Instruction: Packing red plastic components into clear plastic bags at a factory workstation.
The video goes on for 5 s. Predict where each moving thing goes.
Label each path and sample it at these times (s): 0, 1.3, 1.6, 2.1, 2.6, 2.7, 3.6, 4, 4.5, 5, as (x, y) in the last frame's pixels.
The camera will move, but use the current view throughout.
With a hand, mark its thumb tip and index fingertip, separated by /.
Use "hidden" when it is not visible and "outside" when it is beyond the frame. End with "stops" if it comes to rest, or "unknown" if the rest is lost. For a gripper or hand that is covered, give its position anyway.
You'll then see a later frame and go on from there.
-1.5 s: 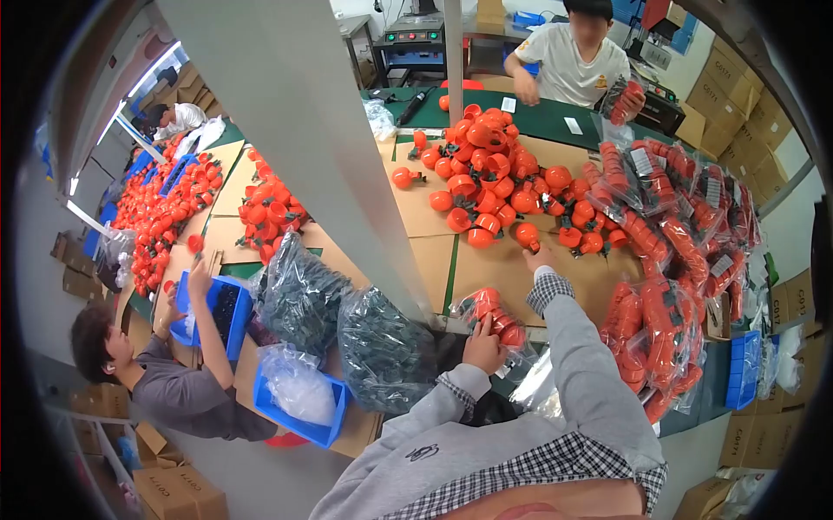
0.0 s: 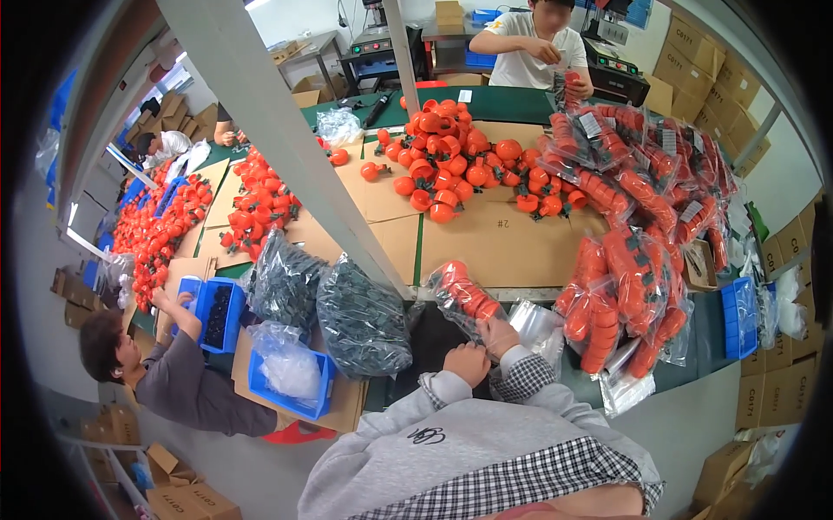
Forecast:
clear plastic bag of red components: (466, 295) (454, 272) (456, 282) (459, 282) (458, 291) (460, 292) (466, 296) stops
red plastic cup component: (527, 203) (527, 203) (527, 203) (532, 242) (484, 336) (485, 326) hidden hidden hidden hidden
left hand: (487, 358)/(477, 359) (473, 326)/(448, 298) (465, 327)/(456, 302) (467, 328)/(464, 307) (469, 339)/(467, 317) (474, 343)/(472, 322) (478, 354)/(476, 326) (487, 338)/(490, 313) (488, 344)/(490, 318) (491, 320)/(483, 295)
right hand: (478, 321)/(487, 326) (457, 308)/(456, 298) (523, 240)/(521, 235) (535, 240)/(532, 244) (482, 333)/(479, 342) (485, 318)/(478, 330) (483, 328)/(480, 340) (486, 334)/(484, 334) stops

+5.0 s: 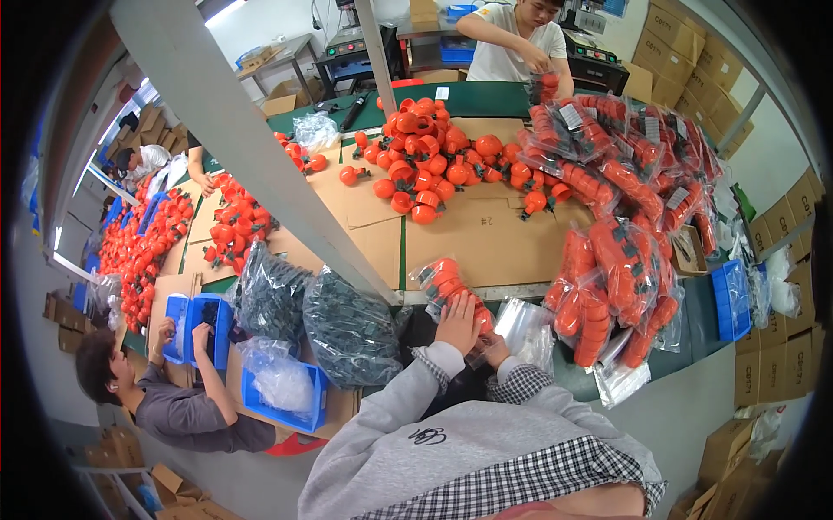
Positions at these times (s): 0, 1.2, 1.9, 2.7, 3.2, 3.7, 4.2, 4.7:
clear plastic bag of red components: (453, 292) (457, 302) (469, 329) (492, 399) (485, 393) (489, 391) (490, 383) (492, 383)
white barcode label: hidden hidden hidden (451, 314) (446, 313) (451, 316) (486, 285) (502, 371)
left hand: (479, 320)/(470, 296) (490, 367)/(457, 335) (429, 334)/(441, 314) (456, 407)/(470, 393) (448, 401)/(461, 386) (455, 393)/(468, 381) (454, 384)/(466, 370) (459, 369)/(471, 358)
right hand: (472, 338)/(470, 335) (490, 334)/(492, 313) (509, 300)/(506, 291) (465, 323)/(478, 319) (458, 322)/(470, 320) (463, 326)/(476, 324) (494, 298)/(496, 296) (534, 354)/(517, 347)

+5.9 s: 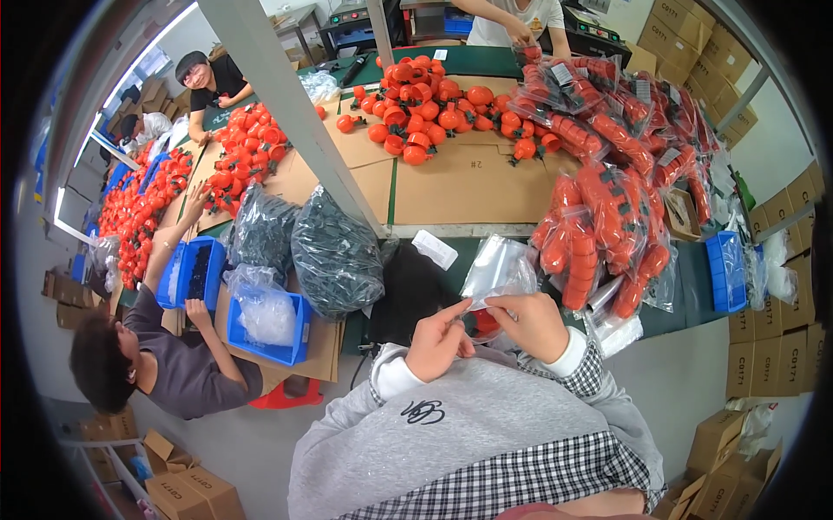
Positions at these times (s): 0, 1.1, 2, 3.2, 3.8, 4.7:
clear plastic bag of red components: (484, 321) (483, 322) (481, 320) (482, 322) (481, 314) (471, 295)
white barcode label: (482, 300) (481, 306) hidden hidden hidden (472, 323)
left hand: (460, 325)/(471, 303) (459, 323)/(470, 303) (469, 325)/(482, 302) (477, 326)/(478, 290) (463, 321)/(460, 274) (457, 283)/(460, 261)
right hand: (496, 310)/(494, 304) (498, 312)/(501, 314) (488, 303)/(494, 306) (475, 322)/(479, 312) (484, 302)/(485, 296) (521, 289)/(520, 287)

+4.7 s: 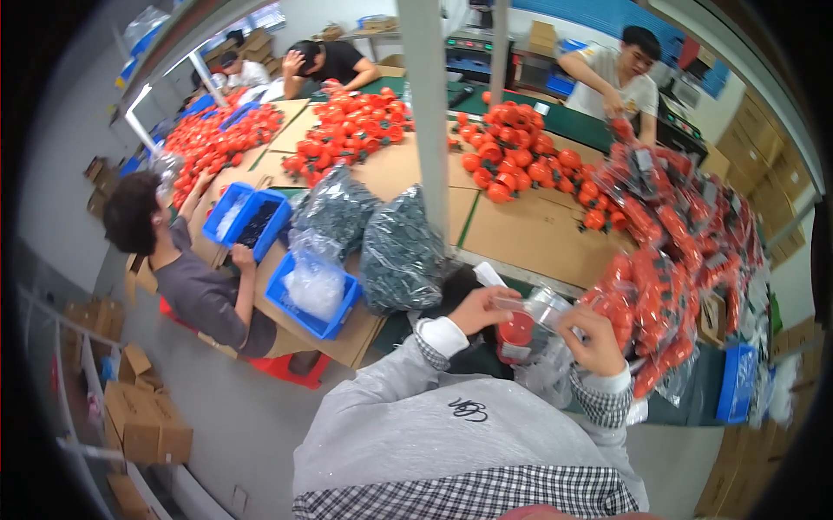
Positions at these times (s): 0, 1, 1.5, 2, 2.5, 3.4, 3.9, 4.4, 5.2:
clear plastic bag of red components: (521, 328) (522, 342) (518, 342) (513, 349) (516, 356) (517, 350) (515, 347) stops
left hand: (510, 315)/(518, 296) (504, 326)/(504, 321) (504, 331)/(503, 326) (508, 343)/(507, 339) (511, 344)/(510, 341) (511, 341)/(508, 337) (504, 336)/(499, 336) (505, 339)/(502, 338) (501, 336)/(497, 333)
right hand: (567, 333)/(566, 331) (571, 349)/(576, 343) (560, 343)/(565, 332) (521, 342)/(522, 336) (523, 346)/(526, 341) (525, 342)/(525, 337) (535, 342)/(534, 333) (527, 343)/(528, 339) (537, 339)/(536, 338)

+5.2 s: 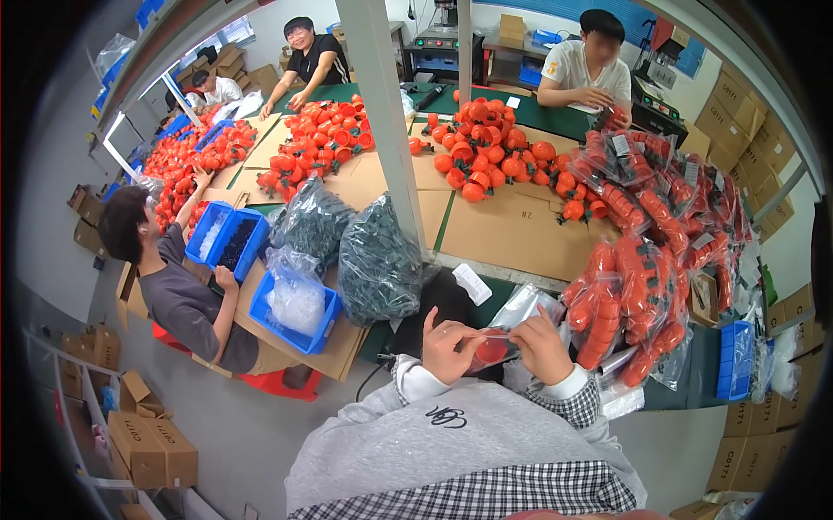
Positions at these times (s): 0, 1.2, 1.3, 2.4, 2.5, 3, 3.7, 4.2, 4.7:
left hand: (482, 339)/(478, 337) (463, 333)/(460, 333) (464, 333)/(461, 333) (488, 342)/(486, 337) (490, 344)/(490, 340) (465, 333)/(462, 330) (472, 337)/(470, 333) (482, 349)/(478, 346) (482, 343)/(487, 339)
right hand: (519, 340)/(518, 339) (535, 336)/(533, 333) (535, 336)/(533, 332) (504, 345)/(505, 340) (503, 345)/(503, 342) (507, 342)/(509, 338) (519, 341)/(520, 338) (502, 346)/(502, 342) (497, 351)/(498, 346)

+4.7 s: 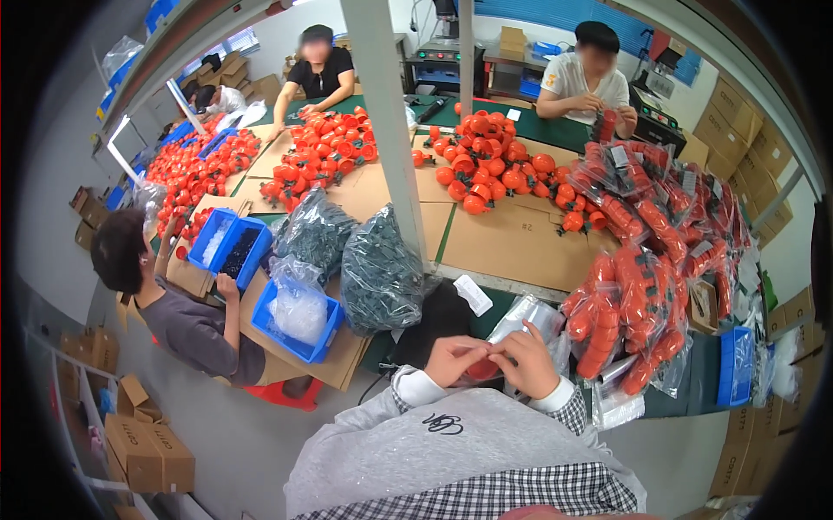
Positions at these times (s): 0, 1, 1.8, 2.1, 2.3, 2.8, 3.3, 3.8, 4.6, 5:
clear plastic bag of red components: (483, 365) (470, 325) (475, 317) (517, 333) (624, 303) (644, 285) stops
left hand: (483, 350)/(488, 346) (432, 280)/(445, 282) (467, 295)/(496, 295) (479, 306)/(499, 311) (461, 319)/(477, 323) (446, 325)/(461, 327) (391, 230)/(438, 219) outside/(667, 441) (458, 455)/(641, 366) (420, 319)/(410, 300)
right hand: (497, 357)/(499, 353) (497, 365)/(499, 322) (506, 346)/(526, 309) (556, 344)/(542, 327) (645, 331)/(644, 310) (676, 282)/(688, 283) (669, 329)/(681, 324) (568, 419)/(587, 429) (665, 396)/(666, 399) (648, 415)/(652, 418)

